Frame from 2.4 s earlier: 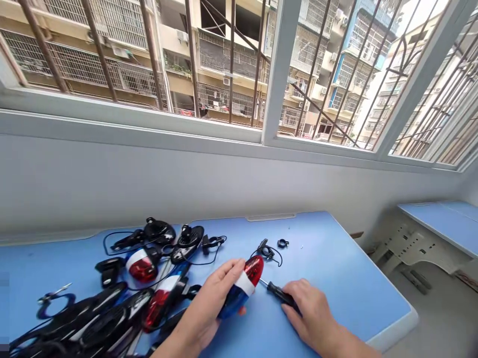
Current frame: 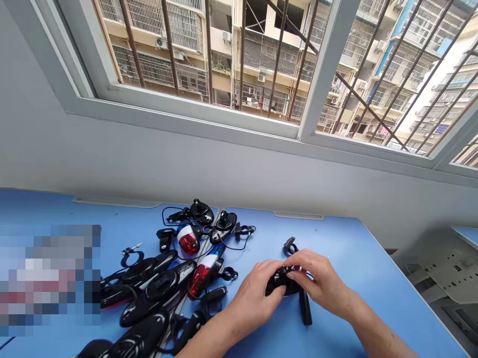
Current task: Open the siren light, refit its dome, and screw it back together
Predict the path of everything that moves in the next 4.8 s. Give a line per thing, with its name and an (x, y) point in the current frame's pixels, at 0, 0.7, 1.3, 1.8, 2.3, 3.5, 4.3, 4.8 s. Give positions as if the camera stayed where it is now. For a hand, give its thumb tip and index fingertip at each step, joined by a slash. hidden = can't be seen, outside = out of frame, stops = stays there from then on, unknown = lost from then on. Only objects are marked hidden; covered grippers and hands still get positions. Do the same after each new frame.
black ring mounting clamp: (285, 272) (276, 278) stops
small screw: (331, 255) (331, 255) (331, 255) (317, 266) (296, 283) (281, 272) (285, 272) (288, 274)
left hand: (280, 290)/(293, 271) (283, 285)/(291, 279) (281, 281)/(283, 279) (284, 281)/(284, 281) stops
right hand: (291, 269)/(282, 270) (292, 272)/(279, 269) (328, 246)/(318, 243) (336, 258)/(325, 257) (296, 284)/(297, 288) (296, 276)/(280, 277) (297, 281)/(280, 278) (306, 284)/(288, 280)

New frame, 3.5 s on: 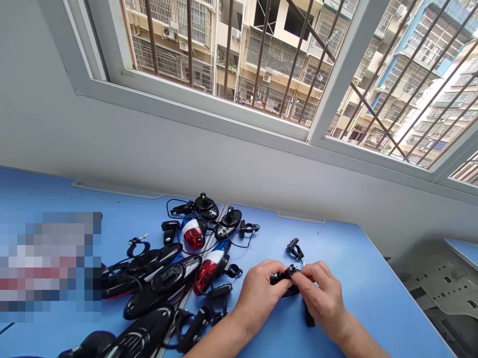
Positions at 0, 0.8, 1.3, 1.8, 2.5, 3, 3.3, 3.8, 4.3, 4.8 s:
black-handled screwdriver: (308, 316) (308, 316) (308, 316) (309, 298) (328, 278) (319, 269) (316, 269) (309, 264) (302, 252) (305, 247)
right hand: (305, 277)/(290, 276) (305, 282)/(289, 278) (315, 285)/(299, 280) (322, 312)/(309, 313) (332, 285)/(336, 270) (322, 275)/(323, 260) (320, 275)/(319, 260) (312, 269)/(313, 255) (305, 254)/(299, 236) (310, 252)/(304, 240)

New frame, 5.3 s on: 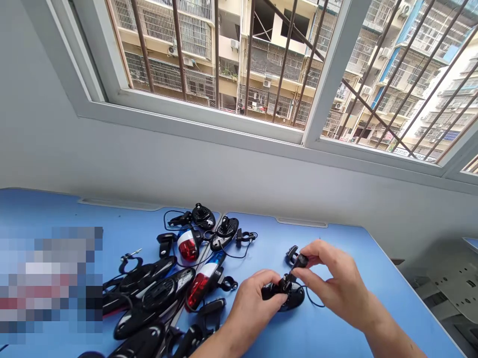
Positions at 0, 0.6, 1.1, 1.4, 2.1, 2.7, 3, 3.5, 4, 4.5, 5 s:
black-handled screwdriver: (300, 263) (300, 268) (298, 271) (295, 263) (298, 266) (306, 277) (301, 281) (290, 282) (295, 283) (299, 265) (297, 279)
right hand: (300, 266)/(298, 257) (301, 272)/(296, 263) (311, 270)/(294, 261) (296, 268)/(292, 258) (298, 272)/(292, 266) (308, 280)/(297, 279) (304, 284)/(294, 282) (297, 285)/(281, 270) (302, 286)/(287, 284) (296, 271)/(297, 269) (308, 283)/(288, 266)

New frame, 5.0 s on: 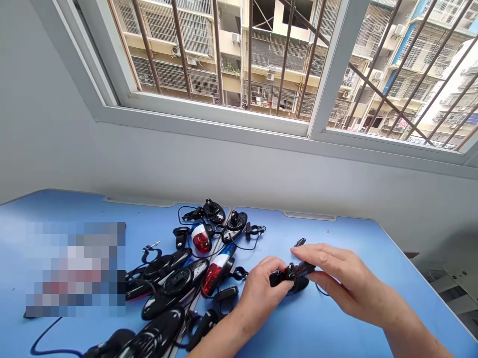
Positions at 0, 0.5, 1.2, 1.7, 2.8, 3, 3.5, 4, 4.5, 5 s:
black-handled screwdriver: (304, 268) (301, 268) (303, 275) (304, 269) (309, 275) (307, 276) (308, 271) (315, 266) (362, 262) (356, 273)
left hand: (290, 281)/(291, 280) (291, 283)/(291, 283) (291, 288)/(292, 283) (290, 283)/(292, 283) (293, 284)/(300, 282) (293, 283)/(300, 281) (293, 283)/(299, 285) (293, 283)/(299, 282) (289, 281)/(294, 280) (292, 272)/(295, 277)
right hand: (315, 272)/(295, 255) (304, 273)/(294, 272) (310, 284)/(293, 266) (307, 271)/(296, 272) (314, 280)/(302, 278) (310, 279)/(300, 281) (311, 274)/(305, 278) (314, 272)/(308, 271) (374, 263)/(373, 255) (366, 279)/(365, 279)

